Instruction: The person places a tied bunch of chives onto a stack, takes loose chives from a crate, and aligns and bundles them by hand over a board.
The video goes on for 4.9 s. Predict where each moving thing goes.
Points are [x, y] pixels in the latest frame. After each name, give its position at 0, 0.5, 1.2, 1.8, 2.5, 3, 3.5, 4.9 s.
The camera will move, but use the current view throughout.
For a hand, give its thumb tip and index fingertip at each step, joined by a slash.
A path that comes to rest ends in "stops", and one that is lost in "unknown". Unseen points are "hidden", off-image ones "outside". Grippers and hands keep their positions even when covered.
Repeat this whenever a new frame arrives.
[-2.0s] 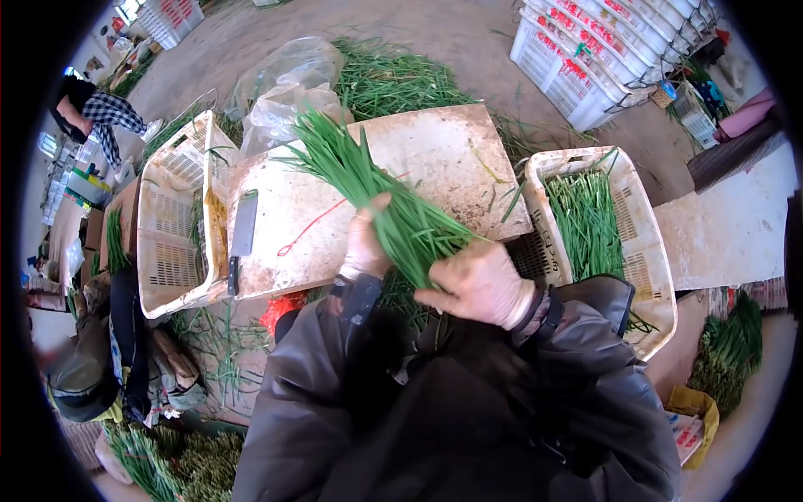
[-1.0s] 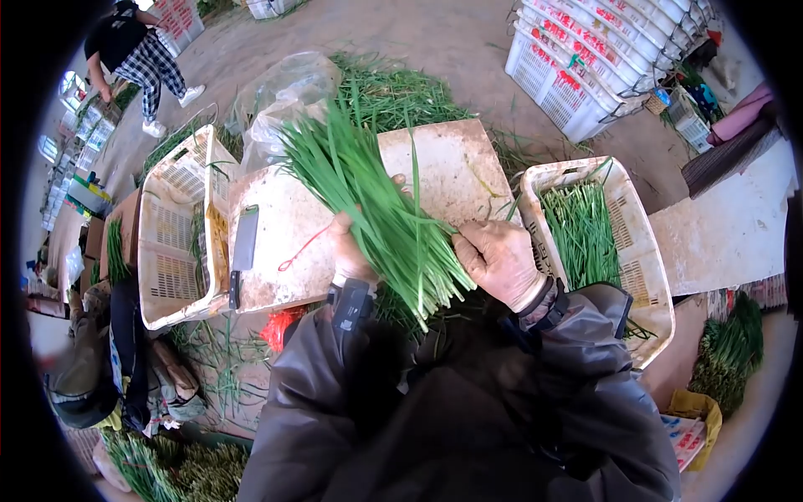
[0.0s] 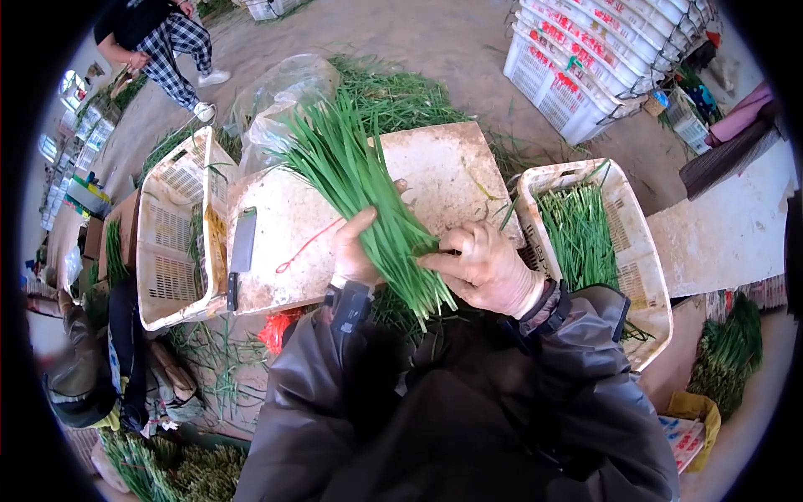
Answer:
bunch of green chives: [373, 213] [371, 217] [366, 222] [392, 223] [421, 210] [413, 209] [432, 193] [332, 197]
left hand: [369, 208]/[396, 185] [370, 216]/[386, 197] [361, 221]/[386, 201] [373, 214]/[396, 204] [395, 228]/[376, 206] [389, 221]/[386, 216] [383, 243]/[382, 242] [374, 248]/[364, 225]
right hand: [448, 271]/[432, 262] [491, 232]/[481, 226] [416, 307]/[404, 248] [397, 305]/[395, 260] [415, 268]/[423, 233] [413, 270]/[415, 238] [420, 251]/[428, 219] [359, 262]/[355, 226]

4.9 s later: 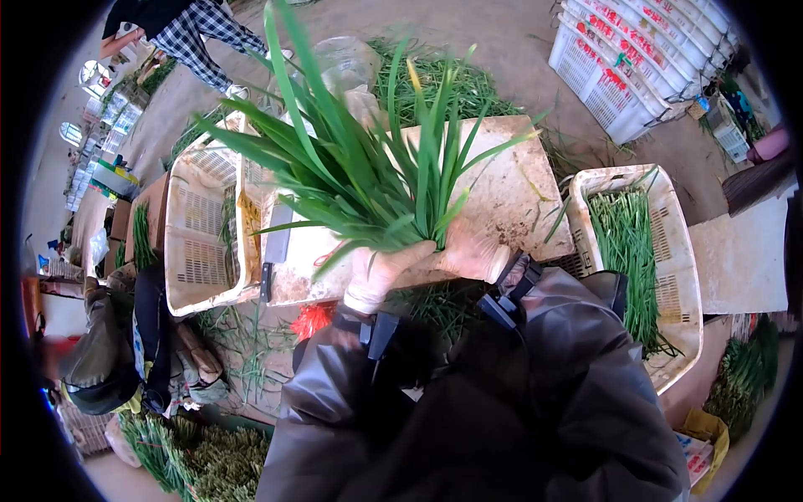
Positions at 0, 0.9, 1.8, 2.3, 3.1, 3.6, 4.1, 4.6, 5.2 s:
bunch of green chives: [383, 195] [395, 213] [417, 235] [423, 234] [403, 227] [383, 232] [395, 229] [391, 228] [380, 230]
left hand: [428, 254]/[417, 227] [410, 257]/[408, 245] [430, 267]/[445, 226] [442, 251]/[445, 221] [419, 235]/[422, 209] [399, 237]/[402, 209] [413, 230]/[416, 210] [404, 219]/[411, 213] [389, 218]/[392, 211]
right hand: [411, 267]/[407, 227] [414, 259]/[418, 240] [444, 319]/[429, 296] [460, 304]/[454, 263] [491, 248]/[490, 243] [496, 274]/[502, 265] [459, 303]/[472, 258] [464, 311]/[483, 297] [487, 307]/[492, 302]

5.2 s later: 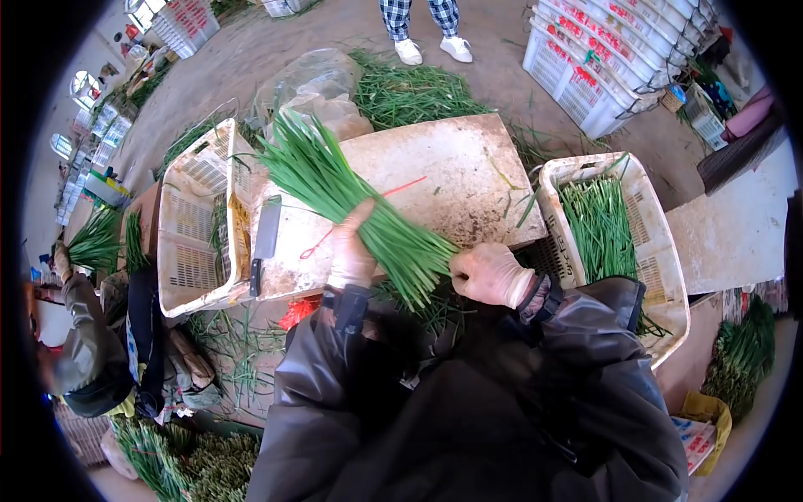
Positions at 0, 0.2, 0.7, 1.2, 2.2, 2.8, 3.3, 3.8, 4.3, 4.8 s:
bunch of green chives: [358, 213] [328, 214] [358, 216] [394, 207] [429, 215] [362, 215] [368, 212] [409, 223] [440, 220] [446, 225]
left hand: [366, 201]/[369, 197] [328, 197]/[337, 197] [371, 217]/[376, 210] [407, 231]/[423, 212] [442, 238]/[450, 224] [367, 212]/[370, 194] [387, 221]/[387, 212] [432, 241]/[433, 224] [451, 275]/[465, 243] [450, 276]/[452, 250]
right hand: [459, 281]/[465, 277] [488, 312]/[487, 311] [418, 261]/[428, 237] [421, 273]/[437, 259] [459, 219]/[458, 217] [519, 170]/[514, 179] [444, 248]/[452, 229] [442, 220]/[447, 220] [460, 209]/[449, 203] [512, 211]/[519, 201]

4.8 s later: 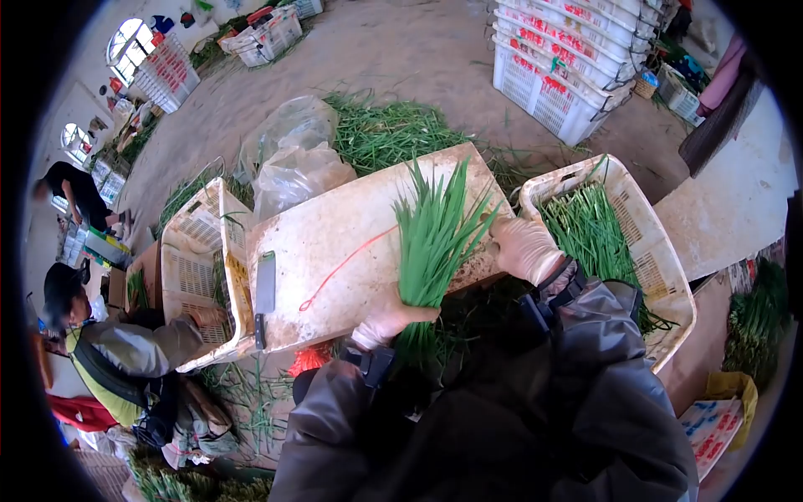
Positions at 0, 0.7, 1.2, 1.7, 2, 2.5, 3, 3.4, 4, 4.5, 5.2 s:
bunch of green chives: [427, 266] [443, 254] [450, 259] [441, 270] [411, 274] [344, 258] [356, 257] [381, 254] [403, 251] [431, 260] [440, 266]
left hand: [436, 315]/[436, 289] [438, 297]/[428, 277] [437, 303]/[427, 277] [423, 307]/[414, 284] [401, 310]/[391, 289] [373, 285]/[365, 276] [384, 266]/[380, 256] [409, 279]/[399, 266] [428, 293]/[420, 276] [436, 312]/[429, 291] [444, 309]/[436, 289]
right hand: [489, 243]/[495, 231] [491, 200]/[491, 189] [487, 197]/[489, 179] [497, 206]/[499, 198] [499, 225]/[500, 217] [457, 283]/[457, 246] [397, 331]/[392, 262] [425, 223]/[426, 210] [448, 224]/[453, 217] [485, 205]/[487, 176] [457, 261]/[457, 248]

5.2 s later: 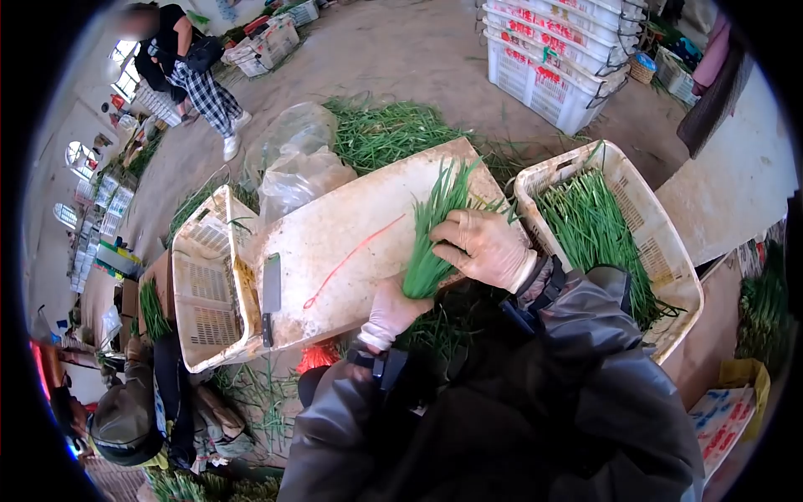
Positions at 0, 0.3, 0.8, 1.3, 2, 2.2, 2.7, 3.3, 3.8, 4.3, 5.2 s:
bunch of green chives: [430, 257] [432, 257] [436, 269] [424, 254] [340, 255] [344, 252] [394, 251] [410, 257] [420, 257] [422, 257] [405, 253]
left hand: [435, 299]/[427, 280] [431, 299]/[424, 280] [424, 299]/[417, 278] [412, 293]/[403, 272] [366, 265]/[363, 246] [369, 265]/[366, 245] [418, 306]/[415, 267] [421, 319]/[421, 271] [427, 320]/[425, 275] [424, 314]/[424, 284] [385, 285]/[370, 256]
right hand: [440, 250]/[439, 238] [440, 245]/[443, 243] [449, 228]/[452, 214] [484, 189]/[483, 185] [407, 288]/[411, 248] [402, 307]/[401, 258] [429, 201]/[418, 196] [488, 175]/[484, 149] [466, 210]/[462, 188] [467, 210]/[469, 207] [401, 314]/[386, 278]

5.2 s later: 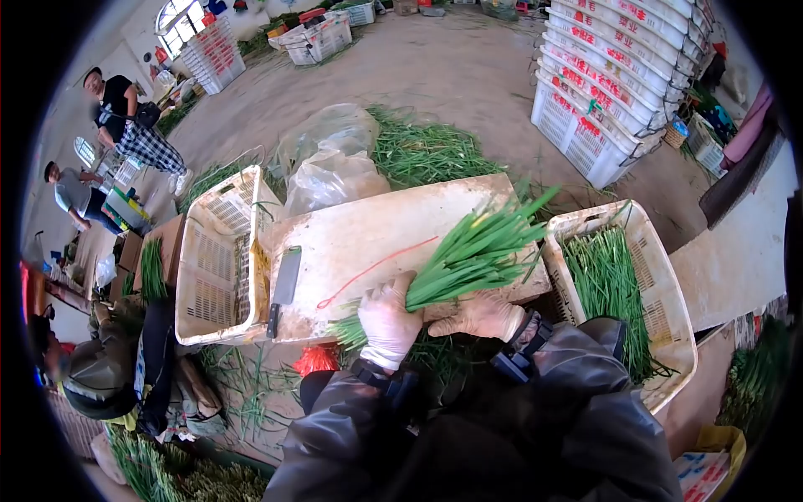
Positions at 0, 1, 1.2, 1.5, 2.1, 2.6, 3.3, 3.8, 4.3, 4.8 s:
bunch of green chives: [445, 276] [475, 279] [474, 281] [473, 283] [436, 285] [424, 281] [429, 285] [412, 281] [412, 283] [399, 285]
left hand: [418, 302]/[411, 272] [448, 313]/[430, 272] [456, 361]/[485, 319] [457, 370]/[495, 331] [449, 326]/[461, 311] [442, 299]/[449, 286] [435, 299]/[451, 267] [422, 292]/[431, 259] [406, 292]/[427, 258] [391, 298]/[421, 258]
right hand: [434, 334]/[422, 296] [465, 262]/[455, 254] [462, 285]/[446, 275] [456, 282]/[443, 275] [452, 276]/[435, 273] [457, 316]/[465, 310] [460, 311]/[457, 305] [467, 337]/[472, 323] [477, 306]/[479, 301] [543, 292]/[545, 292]

